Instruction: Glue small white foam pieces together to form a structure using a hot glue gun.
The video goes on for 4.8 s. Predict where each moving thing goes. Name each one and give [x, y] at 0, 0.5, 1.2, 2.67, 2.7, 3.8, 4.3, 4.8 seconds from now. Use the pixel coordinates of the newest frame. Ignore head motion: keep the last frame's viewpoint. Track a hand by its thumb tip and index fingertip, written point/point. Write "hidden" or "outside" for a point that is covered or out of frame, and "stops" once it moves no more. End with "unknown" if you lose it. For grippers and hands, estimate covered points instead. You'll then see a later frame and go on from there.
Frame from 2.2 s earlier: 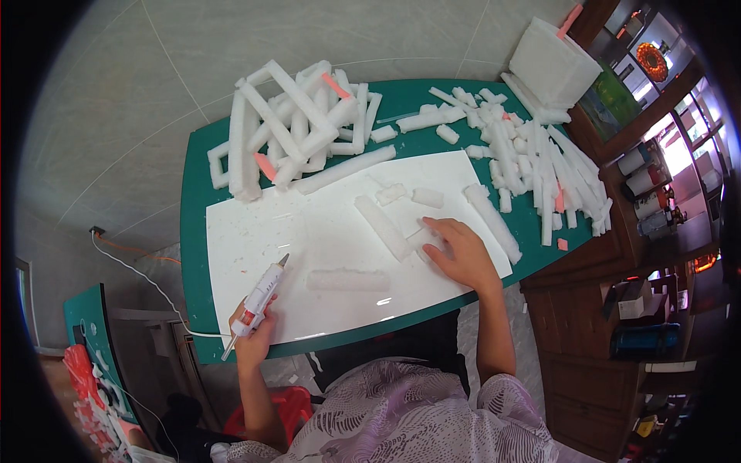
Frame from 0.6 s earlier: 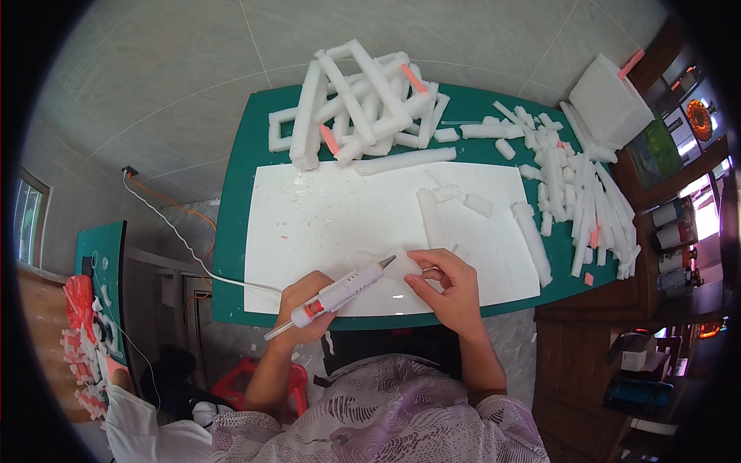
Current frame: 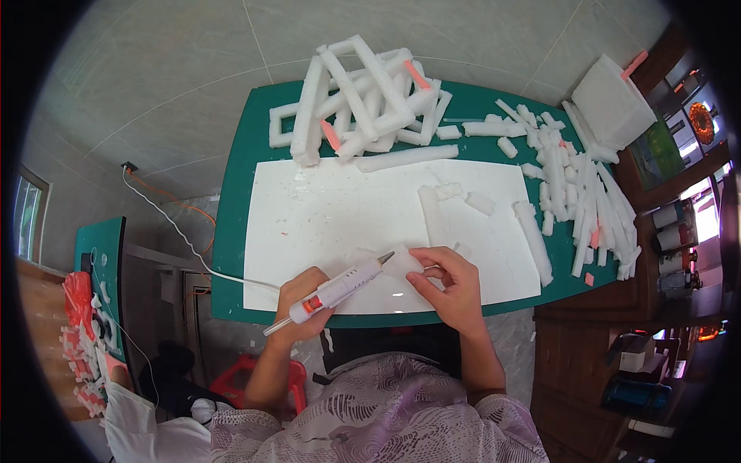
white hot glue gun: [337, 291] [330, 288] [289, 249] [361, 303] [362, 303] [372, 305] stops
short white foam piece: [404, 262] [410, 255] [430, 252] [412, 264] stops
left hand: [332, 300]/[330, 291] [322, 299]/[325, 284] [278, 268]/[275, 247] [347, 318]/[342, 294] [347, 318]/[343, 295] [352, 320]/[347, 299] [345, 313]/[346, 299] [342, 309]/[346, 298]
right hand: [409, 274]/[409, 250] [416, 270]/[418, 247] [435, 262]/[434, 245] [417, 266]/[409, 254] stops

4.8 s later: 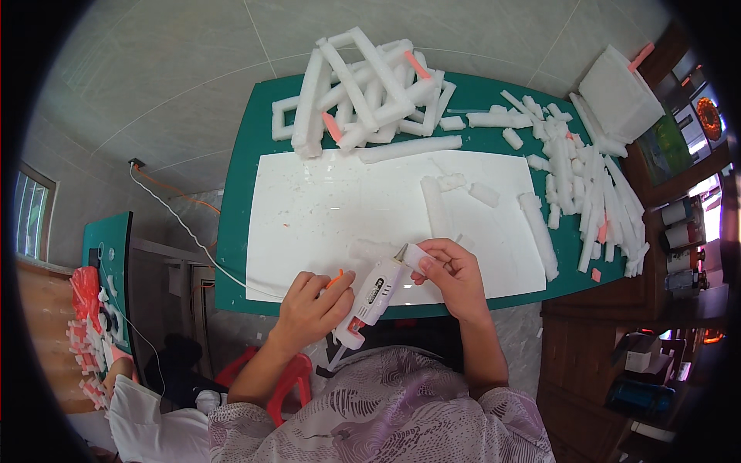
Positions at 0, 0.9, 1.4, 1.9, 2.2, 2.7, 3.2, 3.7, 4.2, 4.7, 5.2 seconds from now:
white hot glue gun: [374, 295] [380, 296] [371, 295] [298, 245] stops
short white foam piece: [417, 258] [418, 260] [416, 260] [456, 246] [483, 242] [476, 246] [464, 264] [452, 273] [445, 275] [444, 280] [441, 280]
long white foam strip: [375, 251] [375, 251] [375, 251] [375, 251] [375, 251] [375, 251] [417, 270] [417, 278] [423, 282] [433, 285] [434, 287]
left hand: [341, 301]/[345, 289] [340, 297]/[346, 291] [340, 301]/[345, 290] [274, 274]/[280, 249] [273, 276]/[274, 247] [359, 270]/[360, 231] [384, 278]/[371, 246] [402, 287]/[394, 268] [406, 290]/[400, 273] [409, 290]/[403, 279] [407, 290]/[403, 281]
right hand: [420, 259]/[413, 247] [422, 259]/[414, 249] [422, 260]/[413, 250] [464, 248]/[456, 238] [489, 242]/[483, 233] [475, 257]/[472, 232] [459, 281]/[458, 249] [445, 289]/[447, 257] [439, 291]/[442, 260] [438, 292]/[440, 265] unknown

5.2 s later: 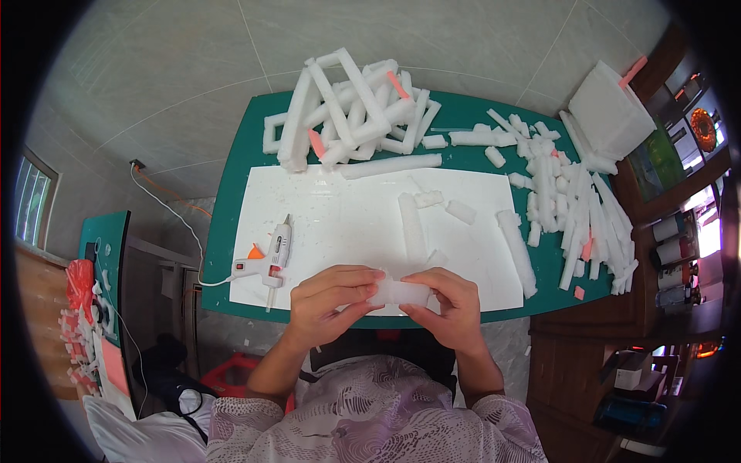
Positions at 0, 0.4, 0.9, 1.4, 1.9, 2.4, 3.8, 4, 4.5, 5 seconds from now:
long white foam strip: [375, 293] [375, 292] [371, 292] [368, 290] [369, 291] [370, 293] [372, 315] [373, 318] [374, 317] [375, 324]
left hand: [373, 301]/[368, 291] [373, 301]/[367, 292] [365, 301]/[361, 288] [365, 300]/[359, 282] [368, 301]/[367, 283] [371, 303]/[372, 284] [367, 300]/[375, 276] [366, 303]/[375, 278] [367, 307]/[377, 283] [362, 306]/[371, 285]

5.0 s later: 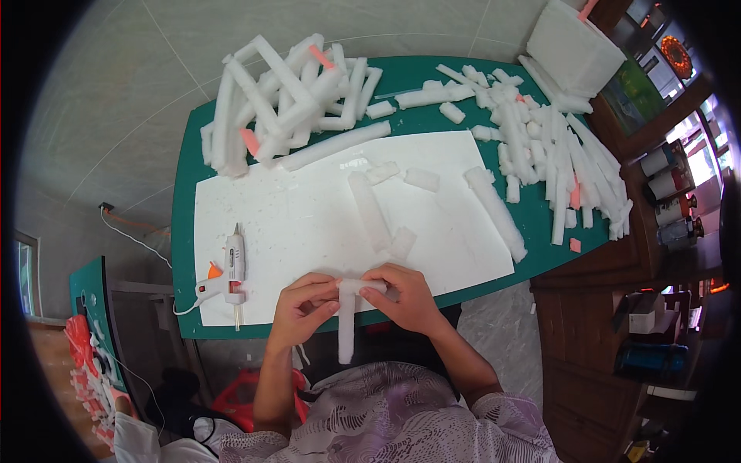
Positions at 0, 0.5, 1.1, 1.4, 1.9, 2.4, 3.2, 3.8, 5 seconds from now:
long white foam strip: [346, 323] [346, 317] [344, 319] [345, 319] [344, 314] [343, 313] [345, 313] [356, 311] [356, 314]
left hand: [334, 304]/[338, 279] [337, 306]/[340, 278] [334, 307]/[336, 281] [335, 307]/[337, 281] [333, 311]/[336, 280] [335, 309]/[335, 277] [330, 308]/[333, 283] [341, 308]/[346, 283] [350, 322]/[350, 286]

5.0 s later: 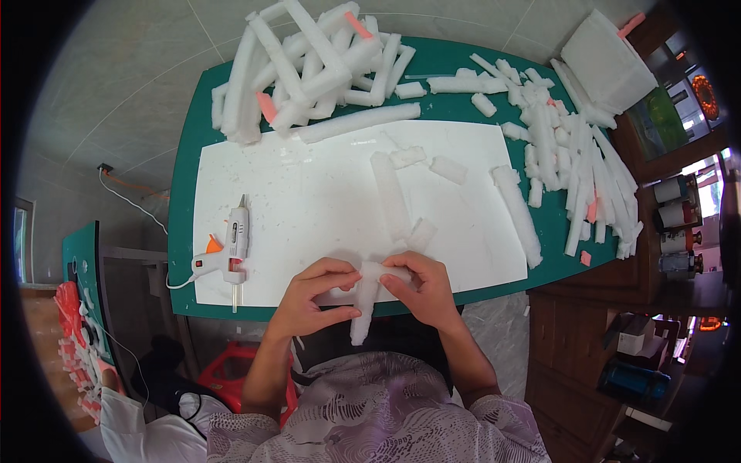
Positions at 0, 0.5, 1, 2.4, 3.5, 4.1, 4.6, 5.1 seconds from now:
short white foam piece: [396, 274] [396, 274] [396, 274] [379, 265] [203, 283] [297, 286] [291, 291] [289, 290]
long white foam strip: [364, 306] [360, 304] [360, 304] [348, 300] [255, 265] [336, 258] [330, 264] [330, 264]
left hand: [356, 313]/[361, 275] [355, 309]/[360, 273] [354, 309]/[361, 273] [346, 296]/[346, 257] [255, 283]/[205, 251] [323, 283]/[278, 250] [326, 292]/[280, 252] [311, 305]/[269, 266]

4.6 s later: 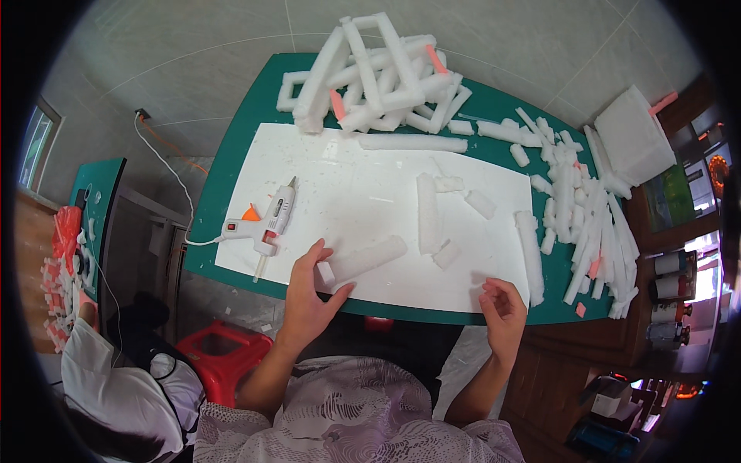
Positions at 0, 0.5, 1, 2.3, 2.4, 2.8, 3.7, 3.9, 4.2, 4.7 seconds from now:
short white foam piece: [446, 255] [446, 255] [447, 256] [447, 261] [449, 263] [469, 264] [463, 260] [460, 258] [447, 254] [388, 242]
left hand: [347, 287]/[317, 238] [331, 296]/[304, 248] [333, 292]/[313, 246] [328, 286]/[318, 262] [328, 286]/[318, 261] [327, 286]/[316, 262] [325, 286]/[314, 263] [325, 287]/[315, 264] [325, 287]/[315, 263] [330, 286]/[321, 261]
right hand: [482, 292]/[486, 279] [463, 264]/[467, 247] [456, 267]/[460, 247] [451, 273]/[457, 250] [453, 274]/[457, 252] [465, 274]/[465, 255] [470, 266]/[477, 257] [462, 267]/[475, 259] [452, 264]/[464, 252] [390, 253]/[394, 222]

